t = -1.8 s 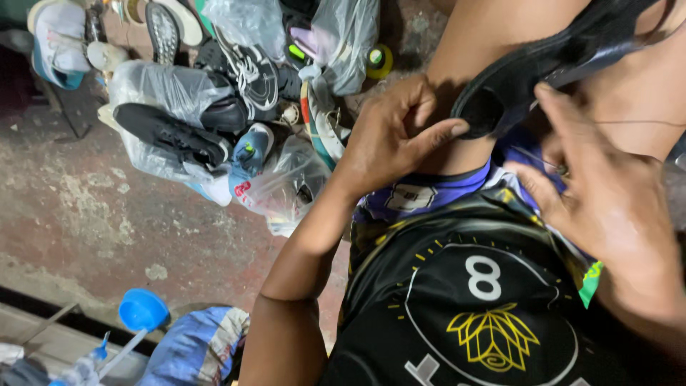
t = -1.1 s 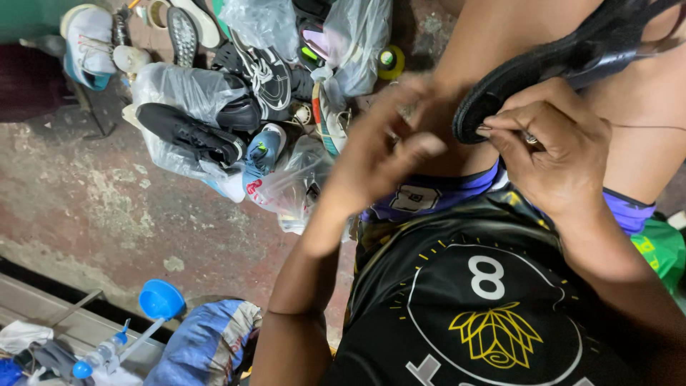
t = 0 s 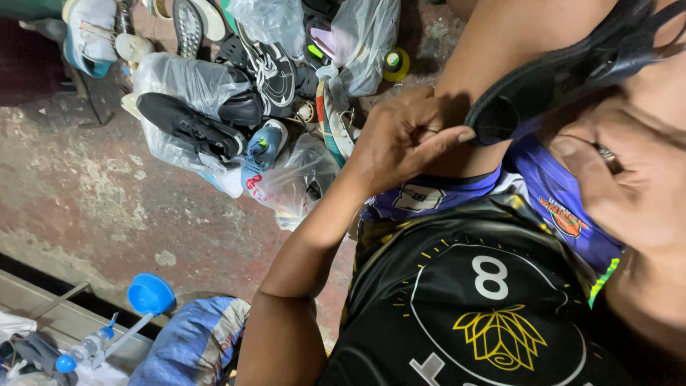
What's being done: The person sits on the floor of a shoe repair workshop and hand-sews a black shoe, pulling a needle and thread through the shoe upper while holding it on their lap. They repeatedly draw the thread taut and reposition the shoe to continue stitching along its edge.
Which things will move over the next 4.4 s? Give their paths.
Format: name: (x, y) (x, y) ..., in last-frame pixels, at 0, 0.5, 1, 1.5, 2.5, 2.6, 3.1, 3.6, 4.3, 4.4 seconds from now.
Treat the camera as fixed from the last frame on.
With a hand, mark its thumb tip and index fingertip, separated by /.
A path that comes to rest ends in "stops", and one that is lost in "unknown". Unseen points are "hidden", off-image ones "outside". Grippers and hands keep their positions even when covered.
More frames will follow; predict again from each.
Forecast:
black perforated shoe: (573, 70) (606, 43) (578, 33) (562, 50) (603, 30) (617, 16) (679, 50) outside outside outside
brass-handled stitching awl: (606, 155) hidden hidden hidden (551, 107) (557, 104) (598, 138) (646, 178) (609, 142) (602, 142)
black sewing thread: (439, 131) (468, 144) (433, 140) (470, 152) (448, 117) (451, 113) (470, 92) stops
left hand: (468, 136)/(422, 134) (488, 152)/(440, 141) (451, 126)/(402, 119) (469, 138)/(410, 116) (480, 147)/(462, 90) (502, 150)/(487, 91) (546, 122)/(563, 56) (590, 145)/(622, 65) (578, 149)/(581, 72) (572, 149)/(568, 77)
right hand: (557, 134)/(556, 139) (499, 89)/(509, 116) (472, 50)/(476, 83) (528, 81)/(523, 110) (556, 57)/(552, 89) (579, 61)/(568, 89) outside (673, 188)/(669, 160) (617, 144)/(612, 112) (612, 146)/(604, 113)

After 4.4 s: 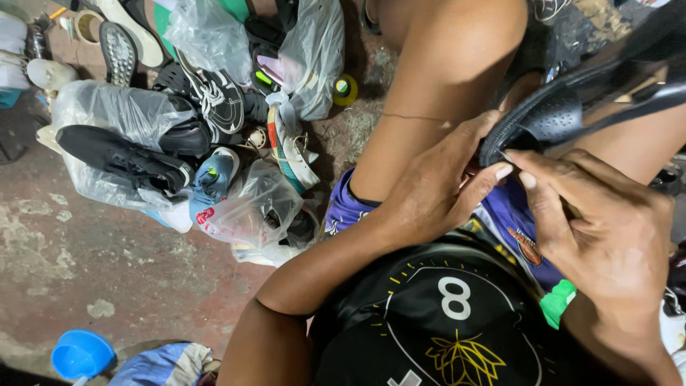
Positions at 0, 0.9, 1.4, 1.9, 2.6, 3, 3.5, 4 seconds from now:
black perforated shoe: (595, 91) (519, 88) (495, 87) (497, 79) (480, 83) (486, 82) (490, 82) (487, 76)
brass-handled stitching awl: (525, 170) (490, 151) (484, 145) (503, 145) (488, 134) (481, 133) (476, 133) (501, 130)
left hand: (501, 174)/(491, 113) (441, 152)/(437, 103) (434, 153)/(426, 105) (438, 166)/(441, 96) (418, 148)/(434, 95) (428, 142)/(429, 104) (428, 140)/(428, 102) (443, 151)/(430, 115)
right hand: (533, 174)/(523, 146) (462, 137)/(456, 130) (456, 136)/(450, 130) (470, 142)/(467, 135) (459, 127)/(468, 132) (448, 126)/(462, 129) (443, 125)/(461, 131) (469, 126)/(478, 137)

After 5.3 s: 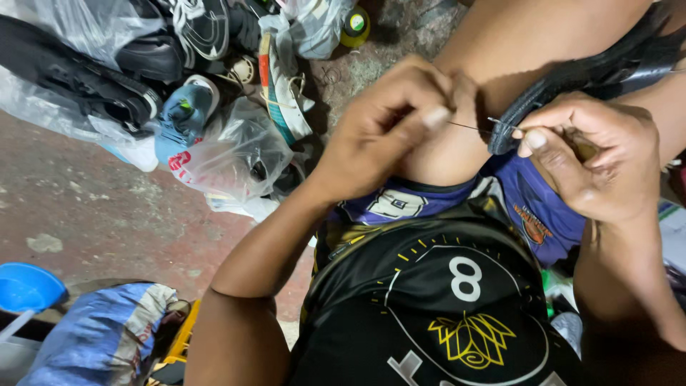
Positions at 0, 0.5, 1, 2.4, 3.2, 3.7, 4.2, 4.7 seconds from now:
black perforated shoe: (600, 73) (588, 78) (584, 82) (594, 101) (617, 100) (623, 108) stops
brass-handled stitching awl: (563, 142) (550, 146) (517, 148) hidden hidden (580, 210) (539, 199) hidden
black sewing thread: (466, 127) (463, 145) (473, 129) (413, 113) (442, 132) (553, 177) (527, 165) (549, 224)
left hand: (434, 115)/(429, 123) (459, 120)/(469, 105) (474, 141)/(475, 115) (528, 172)/(534, 96) (563, 213)/(604, 176) (579, 171)/(585, 155) (548, 122)/(571, 86) (542, 171)/(601, 118)
right hand: (529, 130)/(525, 125) (512, 137)/(512, 130) (513, 139)/(519, 139) (540, 162)/(557, 177) (568, 192)/(589, 210) (540, 194)/(544, 183) (496, 183)/(526, 172) (626, 223)/(617, 235)

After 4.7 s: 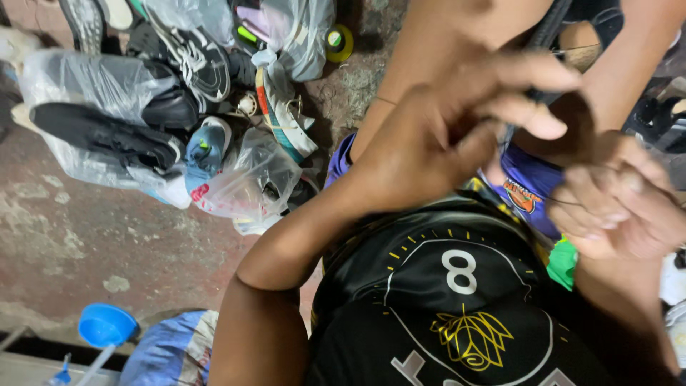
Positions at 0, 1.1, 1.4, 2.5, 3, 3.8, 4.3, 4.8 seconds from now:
black perforated shoe: (563, 43) (563, 43) (563, 43) (530, 63) (529, 76) (543, 71) (549, 70) (558, 79)
brass-handled stitching awl: hidden (536, 190) (611, 181) (499, 149) (530, 191) (545, 165) (566, 167) (636, 154)
black sewing thread: (536, 193) (625, 102) (633, 104) (579, 111) (582, 112) (603, 108) (600, 112) (546, 163)
left hand: (494, 137)/(529, 69) (525, 200)/(574, 94) (466, 177)/(483, 138) (447, 157)/(428, 100) (464, 159)/(445, 149) (452, 140)/(455, 145) (469, 163)/(424, 166) (492, 170)/(469, 150)
right hand: (624, 178)/(619, 193) (556, 183)/(562, 161) (573, 197)/(603, 144) (452, 152)/(472, 117) (489, 193)/(524, 119) (504, 155)/(512, 153) (527, 165)/(537, 166) (612, 155)/(602, 165)

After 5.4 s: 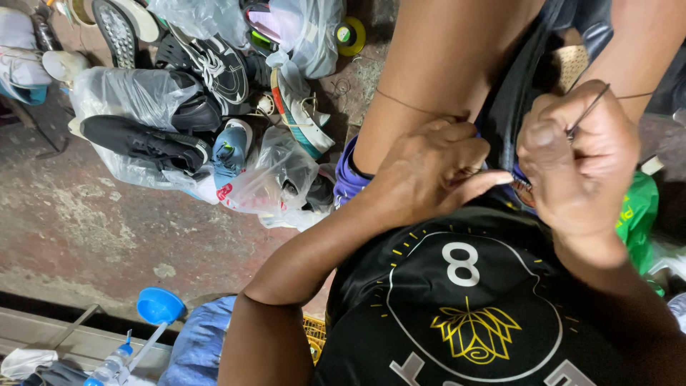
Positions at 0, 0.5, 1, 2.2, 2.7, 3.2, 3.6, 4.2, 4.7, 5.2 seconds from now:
black perforated shoe: (536, 64) (559, 18) (556, 52) outside outside outside outside outside outside outside
brass-handled stitching awl: (571, 134) (606, 73) (605, 125) hidden outside outside outside outside (678, 87) (668, 103)
black sewing thread: (429, 110) (428, 92) (431, 105) (399, 100) outside (444, 77) stops
left hand: (503, 182)/(464, 170) (527, 165)/(492, 147) (498, 173)/(458, 169) (633, 179)/(633, 126) outside outside (685, 130)/outside (656, 125)/outside (640, 116)/(665, 17) (626, 109)/(646, 19)
right hand: (545, 123)/(554, 139) (585, 72)/(588, 97) (597, 124)/(592, 151) outside outside outside outside outside outside outside/(676, 60)

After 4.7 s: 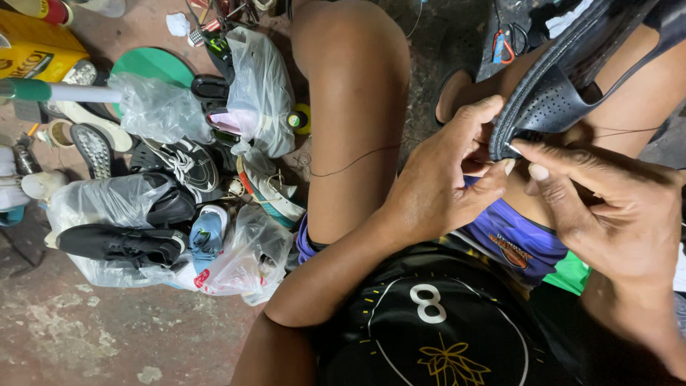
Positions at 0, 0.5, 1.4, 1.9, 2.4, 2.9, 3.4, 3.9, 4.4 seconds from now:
black perforated shoe: (568, 70) (548, 69) (538, 75) (520, 101) (443, 151) (426, 144) stops
brass-handled stitching awl: (519, 152) (522, 160) (510, 153) (497, 171) (466, 209) (445, 204) (437, 209) (458, 202) (460, 200)
left hand: (506, 173)/(494, 107) (497, 169)/(484, 109) (493, 169)/(482, 114) (473, 192)/(465, 142) (450, 233)/(417, 203) (430, 234)/(402, 213) (422, 232)/(403, 209) stops
right hand: (540, 162)/(531, 137) (539, 162)/(514, 132) (531, 159)/(506, 143) (513, 168)/(500, 161) (484, 205)/(471, 199) (454, 196)/(456, 193) (442, 200)/(446, 196) (431, 201)/(438, 199) (432, 198)/(431, 197)

